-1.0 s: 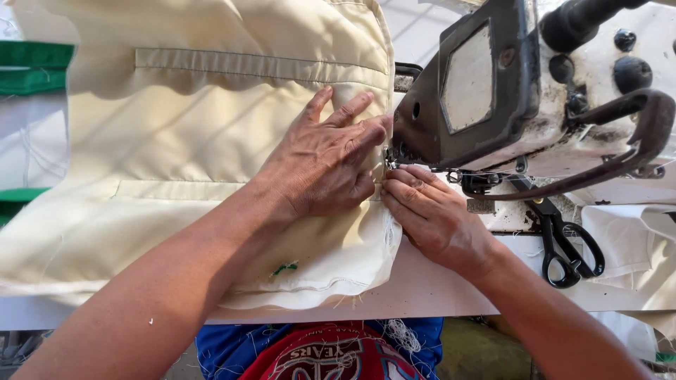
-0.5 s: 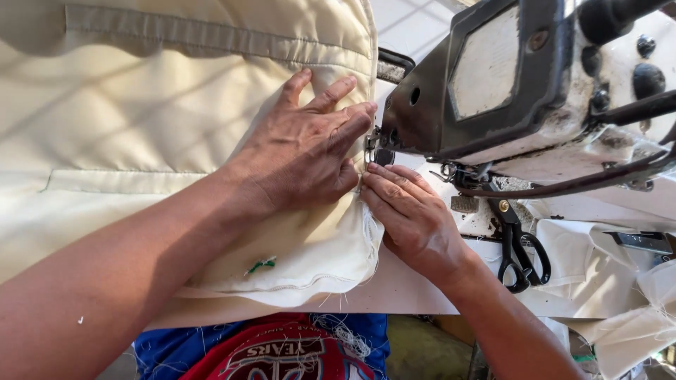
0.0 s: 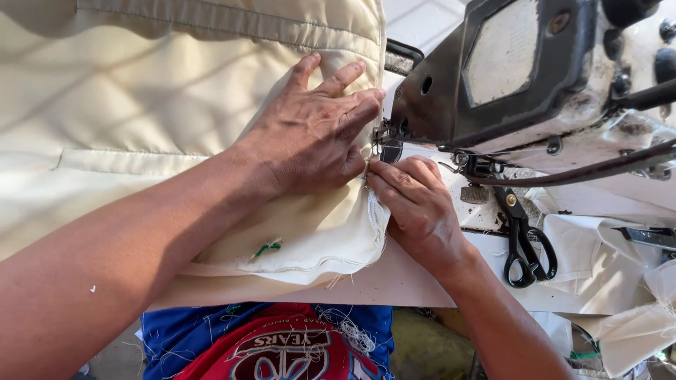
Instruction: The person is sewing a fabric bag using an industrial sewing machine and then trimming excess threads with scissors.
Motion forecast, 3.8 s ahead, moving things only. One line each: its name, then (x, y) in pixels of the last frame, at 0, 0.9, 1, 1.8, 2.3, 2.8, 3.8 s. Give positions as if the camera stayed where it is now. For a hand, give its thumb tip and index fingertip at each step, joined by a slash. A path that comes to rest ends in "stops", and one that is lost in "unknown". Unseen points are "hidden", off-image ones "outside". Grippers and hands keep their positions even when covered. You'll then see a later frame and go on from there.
cream fabric bag with green handles: (185, 100) (193, 88) (192, 87) (225, 87) (266, 3) (260, 4) (248, 14)
left hand: (357, 152)/(375, 107) (362, 141)/(387, 103) (362, 140)/(387, 105) (321, 201)/(304, 143) (339, 204)/(310, 194) (309, 211)/(299, 217) (301, 215)/(291, 208)
right hand: (381, 184)/(366, 175) (384, 187)/(367, 169) (385, 187)/(367, 169) (381, 199)/(370, 169) (329, 243)/(329, 222) unknown

